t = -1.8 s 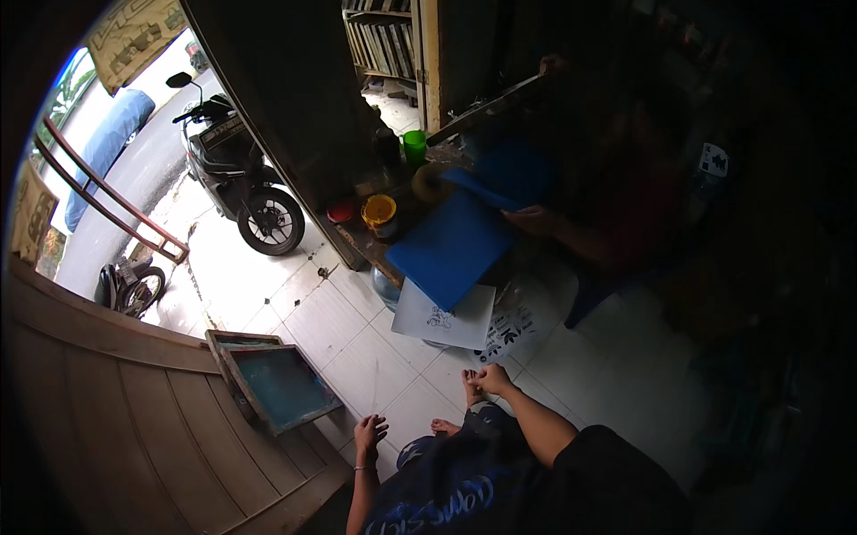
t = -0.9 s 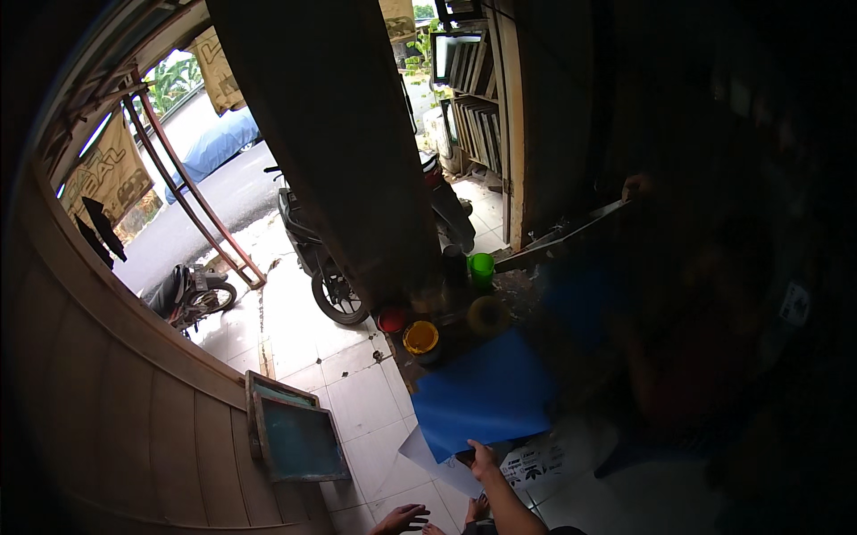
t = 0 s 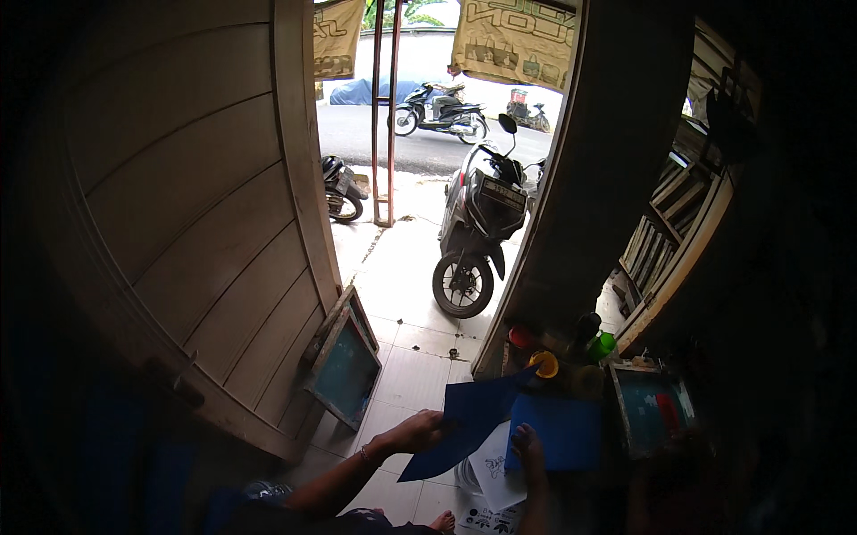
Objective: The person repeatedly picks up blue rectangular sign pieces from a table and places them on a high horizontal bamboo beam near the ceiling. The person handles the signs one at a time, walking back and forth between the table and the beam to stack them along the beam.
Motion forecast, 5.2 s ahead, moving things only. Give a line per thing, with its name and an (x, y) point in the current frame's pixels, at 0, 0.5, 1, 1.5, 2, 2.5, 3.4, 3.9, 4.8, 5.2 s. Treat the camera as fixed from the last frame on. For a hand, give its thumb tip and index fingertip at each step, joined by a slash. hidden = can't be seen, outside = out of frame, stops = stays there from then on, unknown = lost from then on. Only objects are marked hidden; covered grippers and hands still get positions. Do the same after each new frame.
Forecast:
blue printed sheet: (469, 421) (345, 413) (402, 449) (387, 457) (350, 427) (407, 437) (450, 414) (450, 401) (429, 427) (458, 515)
blue printed sheet: (644, 420) (644, 420) (644, 420) (644, 420) (644, 420) (644, 420) (541, 447) (532, 459) (565, 494) outside
left hand: (452, 427)/(459, 424) (291, 385)/(304, 395) (351, 418)/(361, 421) (351, 424)/(348, 437) (331, 405)/(320, 416) (379, 411)/(374, 422) (372, 420)/(368, 435) (387, 428)/(382, 446) (414, 421)/(409, 430) (449, 491)/(438, 492)
right hand: (516, 438)/(517, 429) (409, 423)/(405, 420) (465, 459)/(465, 452) (457, 471)/(456, 466) outside outside (547, 445)/(547, 436) (549, 435)/(542, 423) outside/(568, 530) outside

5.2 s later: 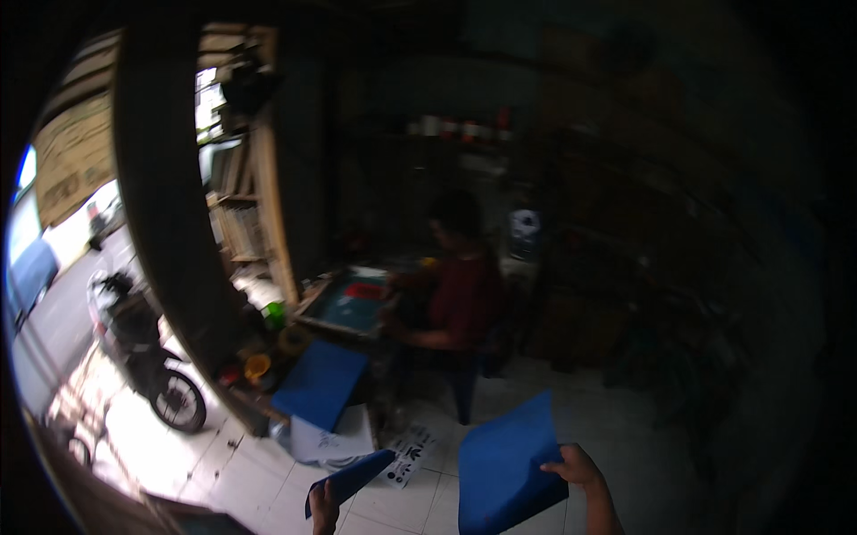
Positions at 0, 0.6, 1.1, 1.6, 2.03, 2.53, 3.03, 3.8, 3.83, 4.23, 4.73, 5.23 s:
blue printed sheet: (354, 477) (615, 453) (665, 452) (698, 416) (725, 404) (746, 393) (751, 401) (759, 418) (762, 418) hidden hidden hidden
blue printed sheet: (509, 465) (729, 476) (748, 474) (807, 378) hidden hidden hidden hidden hidden hidden hidden hidden
left hand: (328, 480)/(331, 490) (598, 442)/(587, 452) (662, 428)/(656, 437) (693, 404)/(689, 411) (718, 397)/(714, 403) (742, 386)/(738, 393) (748, 394)/(743, 397) (746, 401)/(743, 407) (747, 402)/(744, 408) (756, 415)/(753, 420) (774, 415)/(771, 419) (773, 421)/(771, 425)
right hand: (543, 466)/(541, 452) (724, 496)/(726, 489) (750, 470)/(751, 470) unknown

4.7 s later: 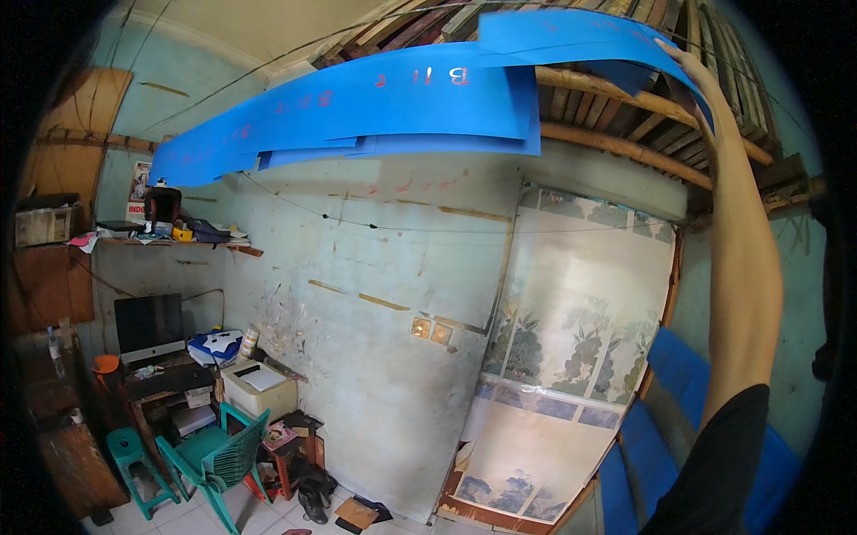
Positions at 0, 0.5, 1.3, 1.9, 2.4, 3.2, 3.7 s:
blue printed sheet: (589, 47) (576, 110) hidden hidden hidden hidden hidden
left hand: outside/(311, 533) outside outside unknown
right hand: (657, 38)/(648, 45) (645, 74)/(635, 81) outside unknown

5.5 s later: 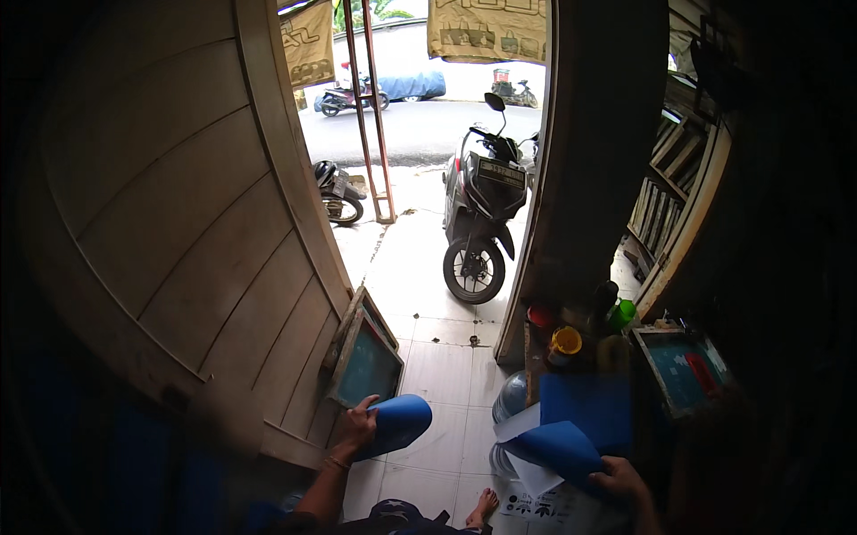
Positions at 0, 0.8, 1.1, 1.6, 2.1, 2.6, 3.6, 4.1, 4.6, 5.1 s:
blue printed sheet: (395, 423) outside outside hidden hidden hidden hidden hidden hidden hidden
left hand: (374, 410)/(376, 399) outside outside unknown

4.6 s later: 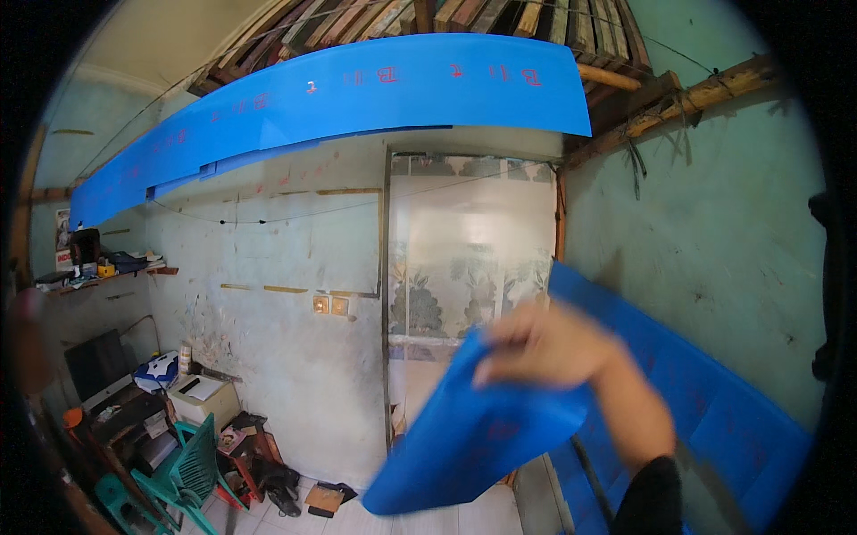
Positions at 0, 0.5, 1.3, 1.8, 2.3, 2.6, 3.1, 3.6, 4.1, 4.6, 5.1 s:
blue printed sheet: (471, 431) (582, 29) (602, 104) stops
left hand: outside (393, 495)/(388, 488) (391, 520)/(389, 514) outside unknown
right hand: (497, 370)/(496, 361) (632, 27)/(620, 25) (666, 184)/(658, 184) outside outside unknown

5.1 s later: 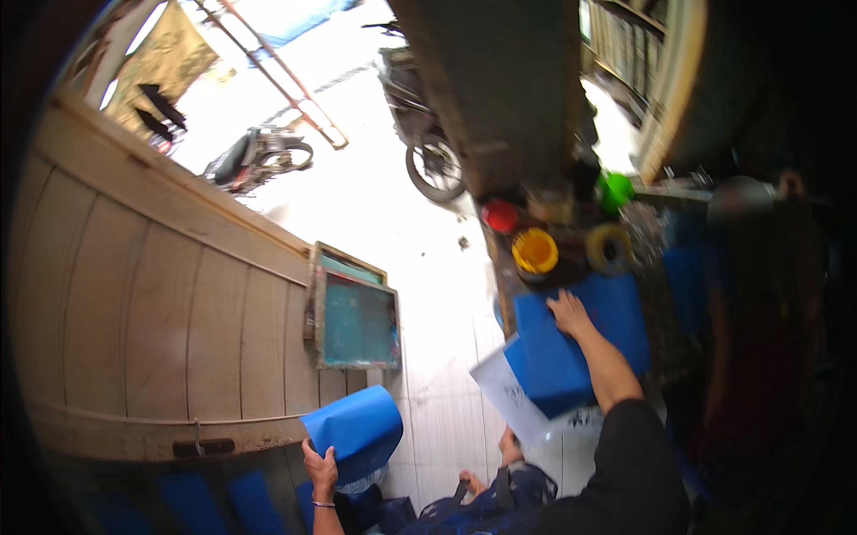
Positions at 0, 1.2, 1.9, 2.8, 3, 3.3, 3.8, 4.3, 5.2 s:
blue printed sheet: (355, 431) (382, 427) hidden hidden hidden hidden hidden hidden hidden
blue printed sheet: (569, 354) (559, 464) outside hidden hidden hidden hidden hidden hidden
left hand: (329, 447)/(307, 435) (351, 399)/(355, 392) outside unknown
right hand: (557, 311)/(551, 305) outside outside unknown

